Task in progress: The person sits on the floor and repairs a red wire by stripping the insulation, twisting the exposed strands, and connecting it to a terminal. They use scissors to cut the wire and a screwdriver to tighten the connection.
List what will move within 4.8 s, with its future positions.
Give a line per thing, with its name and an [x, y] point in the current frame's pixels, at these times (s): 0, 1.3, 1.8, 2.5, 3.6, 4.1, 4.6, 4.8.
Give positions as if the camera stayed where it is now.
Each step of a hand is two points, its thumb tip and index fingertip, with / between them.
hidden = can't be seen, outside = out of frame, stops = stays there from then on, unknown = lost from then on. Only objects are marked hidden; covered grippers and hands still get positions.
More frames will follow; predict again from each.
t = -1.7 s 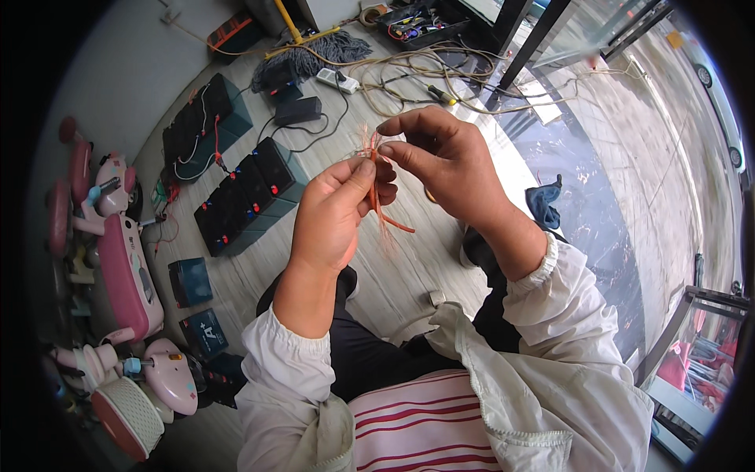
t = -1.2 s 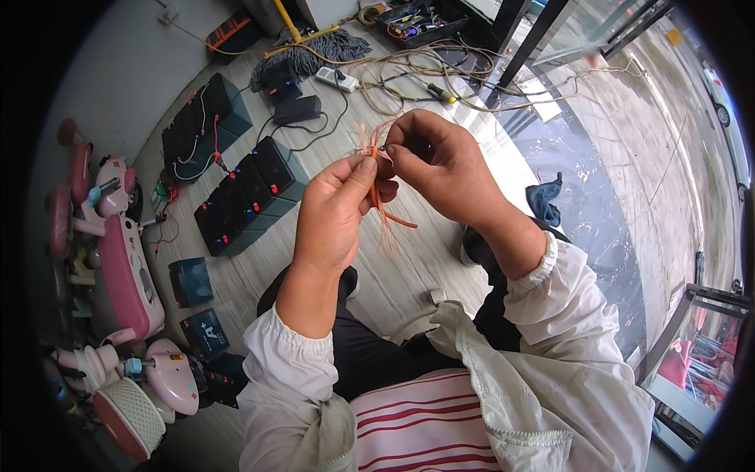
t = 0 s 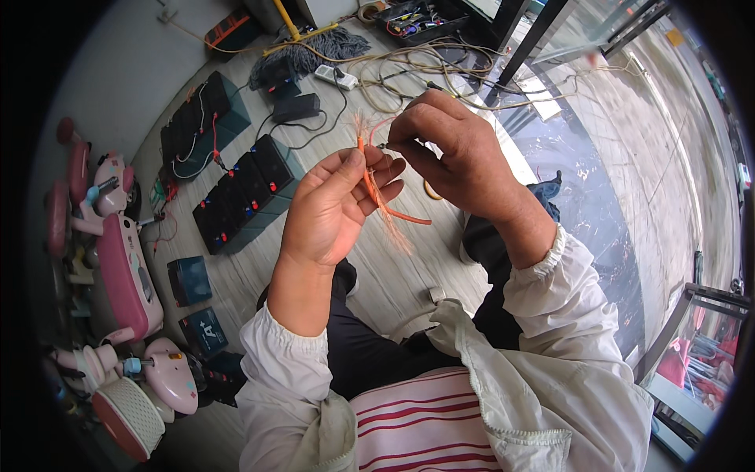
orange wire insulation sleeve: [377, 198] [373, 188] [368, 186] [376, 204] [370, 196] [374, 216] [372, 194] [374, 198]
bundle of copper strands: [386, 215] [374, 209] [369, 207] [377, 226] [371, 216] [378, 235] [381, 215] [381, 220]
left hand: [354, 153]/[376, 151] [374, 159]/[383, 157] [369, 156]/[378, 156] [384, 172]/[391, 177] [372, 165]/[382, 168] [374, 178]/[384, 183] [356, 157]/[375, 153] [355, 160]/[374, 156]
right hand: [407, 151]/[409, 139] [393, 141]/[393, 122] [396, 150]/[398, 128] [433, 96]/[444, 92] [393, 156]/[395, 142] [452, 74]/[459, 73] [398, 146]/[402, 137] [404, 137]/[405, 127]

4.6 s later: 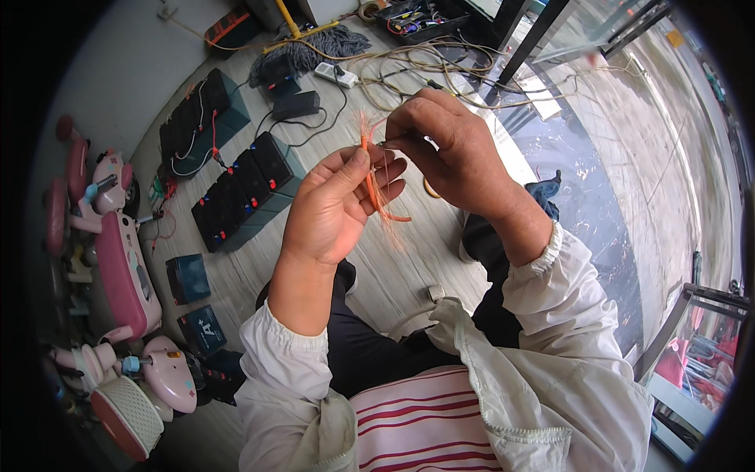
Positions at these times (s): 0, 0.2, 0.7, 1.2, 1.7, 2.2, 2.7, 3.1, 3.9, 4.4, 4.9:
orange wire insulation sleeve: [374, 191] [376, 195] [376, 197] [362, 189] [370, 193] [373, 190] [358, 200] [372, 191] [366, 192] [371, 198] [362, 195]
bundle of copper strands: [383, 212] [383, 218] [382, 225] [369, 210] [371, 213] [368, 211] [364, 222] [380, 218] [372, 213] [376, 219] [370, 220]
left hand: [358, 154]/[377, 150] [357, 157]/[376, 153] [366, 161]/[384, 161] [362, 155]/[374, 153] [377, 165]/[385, 163] [379, 164]/[386, 163] [356, 167]/[369, 169] [362, 156]/[381, 152] [365, 158]/[377, 158] [375, 164]/[386, 164] [356, 160]/[372, 159]
right hand: [400, 143]/[405, 134] [406, 134]/[408, 124] [404, 132]/[401, 116] [396, 144]/[387, 121] [399, 152]/[397, 143] [404, 146]/[401, 140] [478, 67]/[478, 59] [407, 151]/[408, 142] [398, 147]/[394, 128] [401, 152]/[403, 139] [420, 106]/[417, 101]

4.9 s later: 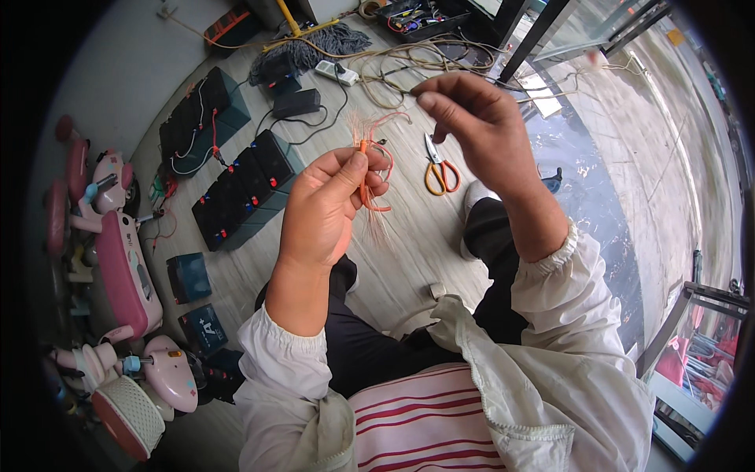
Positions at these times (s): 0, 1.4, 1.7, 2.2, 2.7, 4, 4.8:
orange wire insulation sleeve: [366, 191] [376, 191] [374, 190] [357, 188] [379, 194] [369, 196] [352, 182]
left hand: [359, 156]/[376, 155] [372, 155]/[388, 150] [373, 156]/[386, 151] [345, 154]/[363, 152] [356, 151]/[381, 148] [371, 159]/[384, 158] [330, 145]/[351, 142]
right hand: [424, 102]/[420, 97] [406, 130]/[401, 138] [405, 143]/[409, 140] [503, 56]/[498, 53] [405, 153]/[411, 144] [405, 145]/[407, 131] [425, 123]/[422, 114]

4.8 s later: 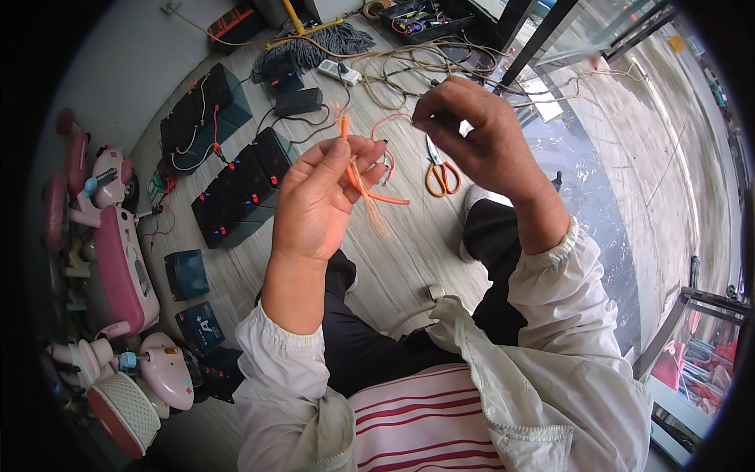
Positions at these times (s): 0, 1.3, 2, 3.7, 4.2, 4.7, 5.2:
orange wire insulation sleeve: [357, 181] [369, 184] [378, 180] [363, 195] [380, 182] [381, 188] [377, 194]
bundle of copper strands: [369, 205] [373, 210] [384, 204] [368, 221] [388, 208] [387, 213] [379, 216]
left hand: [336, 143]/[357, 140] [370, 154]/[380, 152] [372, 151]/[387, 148] [366, 160]/[379, 165] [367, 150]/[384, 148] [372, 156]/[388, 155] [367, 152]/[385, 148]
right hand: [431, 124]/[428, 115] [513, 54]/[506, 52] [411, 119]/[407, 118] [479, 64]/[484, 64] [403, 143]/[411, 129] [406, 134]/[402, 113] [395, 146]/[396, 134]

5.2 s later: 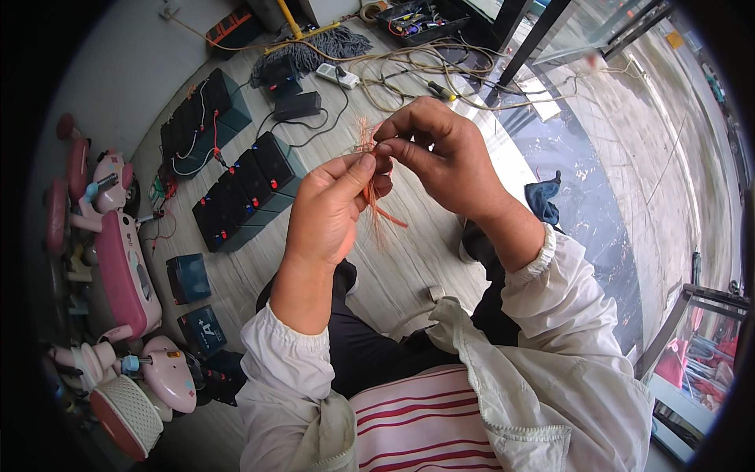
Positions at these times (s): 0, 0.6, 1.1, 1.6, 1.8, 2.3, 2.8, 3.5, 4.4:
orange wire insulation sleeve: [372, 197] [398, 167] [419, 230] stops
bundle of copper strands: [375, 218] [327, 164] [389, 181] [379, 172] [364, 145] [373, 150] [378, 145] [366, 166] [369, 154]
left hand: [362, 156]/[380, 151] [317, 142]/[320, 131] [384, 174]/[392, 172] [380, 162]/[395, 167] [364, 152]/[376, 156] [368, 157]/[365, 151] [371, 157]/[367, 152] [370, 169]/[381, 170] [371, 160]/[372, 150]
right hand: [389, 149]/[389, 137] [435, 126]/[431, 128] [394, 152]/[377, 159] [390, 147]/[383, 144] [404, 133]/[399, 102] [392, 158]/[387, 138] [405, 135]/[406, 128] [395, 170]/[379, 162] [391, 161]/[386, 151]

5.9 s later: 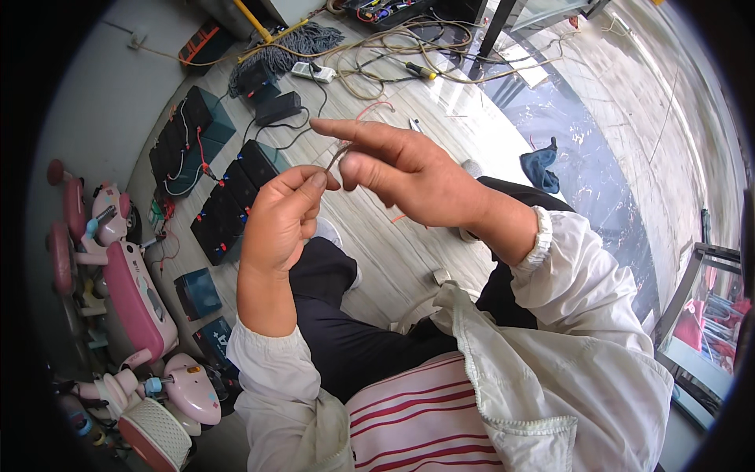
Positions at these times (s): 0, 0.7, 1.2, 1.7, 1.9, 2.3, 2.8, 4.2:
bundle of copper strands: [334, 159] [342, 156] [342, 151] [344, 145] [340, 131] [330, 131] [328, 132] [343, 180]
left hand: [318, 173]/[331, 180] [326, 167]/[337, 171] [324, 169]/[345, 169] [334, 160]/[354, 160] [333, 150]/[352, 146] [321, 143]/[339, 138] [312, 140]/[325, 134] [345, 187]/[347, 189]
right hand: [357, 152]/[330, 144] [364, 141]/[359, 155] [377, 133]/[372, 128] [366, 138]/[364, 133] [361, 130]/[361, 122] [349, 142]/[356, 141] [344, 150]/[348, 145] [350, 189]/[368, 190]

